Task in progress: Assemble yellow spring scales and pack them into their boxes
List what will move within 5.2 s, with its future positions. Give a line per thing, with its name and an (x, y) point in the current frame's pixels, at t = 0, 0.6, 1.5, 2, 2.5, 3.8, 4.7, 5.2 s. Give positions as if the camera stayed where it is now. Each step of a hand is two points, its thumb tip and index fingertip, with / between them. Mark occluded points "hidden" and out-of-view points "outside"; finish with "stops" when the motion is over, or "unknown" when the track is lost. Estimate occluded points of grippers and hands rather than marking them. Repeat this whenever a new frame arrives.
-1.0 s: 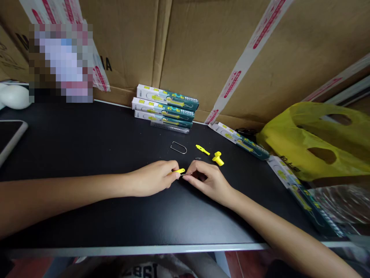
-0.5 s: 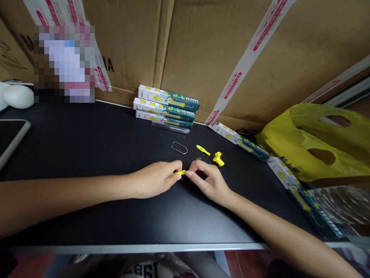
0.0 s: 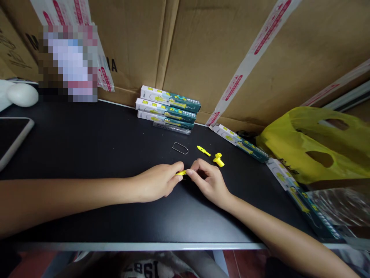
left hand: (182, 176)/(177, 182) (184, 177)/(190, 174) (182, 177)/(176, 181) (184, 179)/(175, 184) (185, 178)/(188, 178) (182, 178)/(176, 183) (183, 178)/(180, 187) (182, 175)/(178, 184)
right hand: (187, 171)/(192, 178) (189, 176)/(192, 185) (188, 175)/(193, 182) (185, 176)/(192, 182) (186, 180)/(189, 190) (188, 177)/(195, 186) (187, 171)/(192, 181) (187, 174)/(190, 177)

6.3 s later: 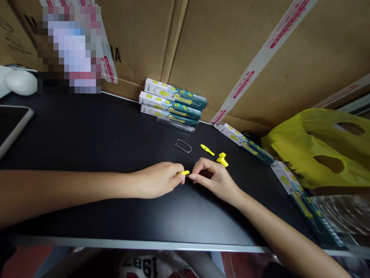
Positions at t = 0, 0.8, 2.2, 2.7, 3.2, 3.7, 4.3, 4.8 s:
yellow scale rod with spring: (184, 173) (182, 172) (183, 176) (186, 172) (174, 179) (181, 154) (186, 151) (176, 138)
metal hook: (188, 177) (190, 173) hidden hidden hidden (198, 175) (203, 188) (188, 165)
left hand: (185, 175)/(182, 185) (184, 175)/(182, 183) (187, 180)/(184, 186) (192, 174)/(195, 177) (191, 169)/(196, 168) (181, 127)/(179, 133) (189, 149)/(186, 149) (178, 135)/(175, 135)
right hand: (188, 178)/(194, 179) (191, 174)/(195, 178) (188, 175)/(192, 178) (189, 173)/(193, 176) (190, 178)/(192, 175) (195, 167)/(203, 167) (189, 173)/(199, 173) (188, 173)/(192, 176)

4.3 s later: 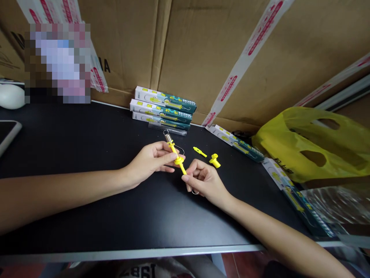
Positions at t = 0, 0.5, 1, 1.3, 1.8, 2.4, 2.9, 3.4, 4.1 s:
yellow scale rod with spring: (176, 156) (167, 144) (168, 147) (167, 150) (166, 150) (164, 147) (167, 151) (170, 159) (165, 166)
metal hook: (194, 192) (181, 169) (178, 176) (176, 179) (173, 181) (165, 176) (168, 179) (172, 182) (164, 193)
left hand: (179, 154)/(177, 154) (169, 141)/(166, 141) (170, 142)/(165, 144) (171, 144)/(166, 146) (169, 146)/(165, 147) (168, 141)/(165, 143) (172, 148)/(171, 142) (177, 159)/(177, 144) (177, 157)/(175, 154)
right hand: (181, 177)/(190, 177) (181, 177)/(185, 180) (179, 186)/(178, 185) (178, 187)/(169, 182) (176, 190)/(168, 188) (183, 180)/(174, 178) (214, 144)/(211, 144) (200, 154)/(200, 148) (206, 153)/(206, 154)

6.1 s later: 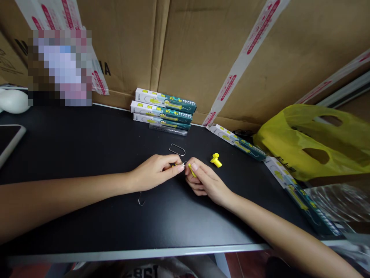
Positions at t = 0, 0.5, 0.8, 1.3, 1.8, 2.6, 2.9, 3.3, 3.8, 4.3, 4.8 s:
yellow scale rod with spring: (174, 164) (174, 165) (174, 166) (175, 167) (174, 167) (173, 167) (173, 168) (173, 168) (171, 164) (161, 177) (151, 191)
metal hook: (140, 199) (139, 201) (140, 201) (140, 201) (139, 204) (139, 205) (138, 205) (138, 205) (133, 204) (131, 205) (128, 210)
flat yellow threaded piece: (192, 170) (193, 171) (193, 172) (192, 173) (193, 172) (191, 173) (191, 173) (190, 173) (188, 176) (190, 171) (190, 170)
left hand: (184, 169)/(178, 175) (185, 168)/(179, 175) (185, 170)/(178, 178) (185, 170)/(180, 177) (186, 169)/(181, 177) (186, 169)/(182, 178) (186, 170)/(180, 179) (185, 171)/(180, 179) (184, 166)/(180, 175) (183, 167)/(175, 179) (183, 167)/(173, 181)
right hand: (190, 164)/(189, 175) (190, 167)/(193, 175) (190, 164)/(194, 173) (188, 165)/(192, 174) (189, 162)/(192, 173) (188, 164)/(192, 175) (188, 165)/(192, 176) (188, 164)/(193, 176) (185, 179)/(189, 177) (191, 168)/(188, 177) (186, 171)/(190, 176)

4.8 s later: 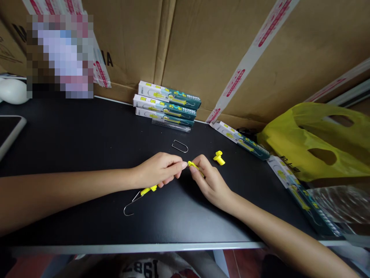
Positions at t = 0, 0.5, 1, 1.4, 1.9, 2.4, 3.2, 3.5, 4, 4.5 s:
yellow scale rod with spring: (154, 187) (157, 187) (157, 187) (157, 186) (158, 187) (157, 187) (156, 187) (151, 190) (147, 189) (160, 179)
metal hook: (130, 205) (128, 206) (128, 207) (128, 207) (128, 208) (128, 207) (130, 203) (130, 200) (128, 189) (125, 184)
right hand: (190, 168)/(193, 173) (188, 169)/(190, 173) (189, 167)/(192, 173) (189, 168)/(191, 173) (190, 169)/(189, 172) (189, 168)/(190, 172) (188, 170)/(186, 170) (188, 170)/(191, 177) (190, 172)/(197, 178) (200, 163)/(192, 161)

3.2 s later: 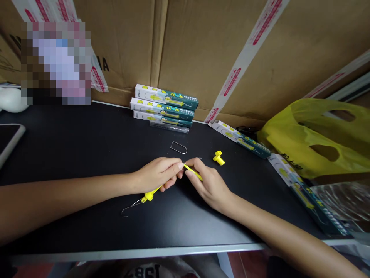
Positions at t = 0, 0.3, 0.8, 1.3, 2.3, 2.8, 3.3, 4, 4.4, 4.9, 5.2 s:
yellow scale rod with spring: (155, 191) (149, 194) (145, 193) (158, 183) (161, 183) (160, 181) (157, 182) (146, 188) (143, 186) (164, 175) (165, 178)
metal hook: (129, 208) (128, 205) (126, 193) (123, 189) (130, 205) (129, 204) (124, 206) (119, 201) (120, 200) (137, 191) (143, 206)
flat yellow threaded piece: (193, 171) (192, 171) (196, 173) (193, 167) (185, 149) (182, 147) (185, 151) (190, 156) (187, 157) (195, 149) (198, 152)
clear plastic tube: (169, 127) (169, 127) (169, 127) (169, 127) (169, 127) (169, 127) (226, 130) (209, 145) (200, 149) (211, 141) (206, 147)
left hand: (185, 164)/(179, 177) (184, 164)/(176, 178) (186, 168)/(174, 182) (187, 170)/(176, 185) (182, 156)/(178, 163) (182, 154)/(177, 160) (182, 159)/(175, 164) (184, 160)/(180, 168) (174, 166)/(183, 159) (180, 164)/(188, 148) (183, 168)/(189, 146)
right hand: (186, 172)/(184, 172) (186, 173)/(190, 179) (189, 174)/(197, 180) (198, 165)/(190, 163) (195, 148)/(194, 138) (186, 131)/(186, 129) (259, 114)/(246, 120) (236, 124)/(222, 128) (227, 129)/(212, 133) (241, 124)/(222, 129) (232, 127)/(214, 133)

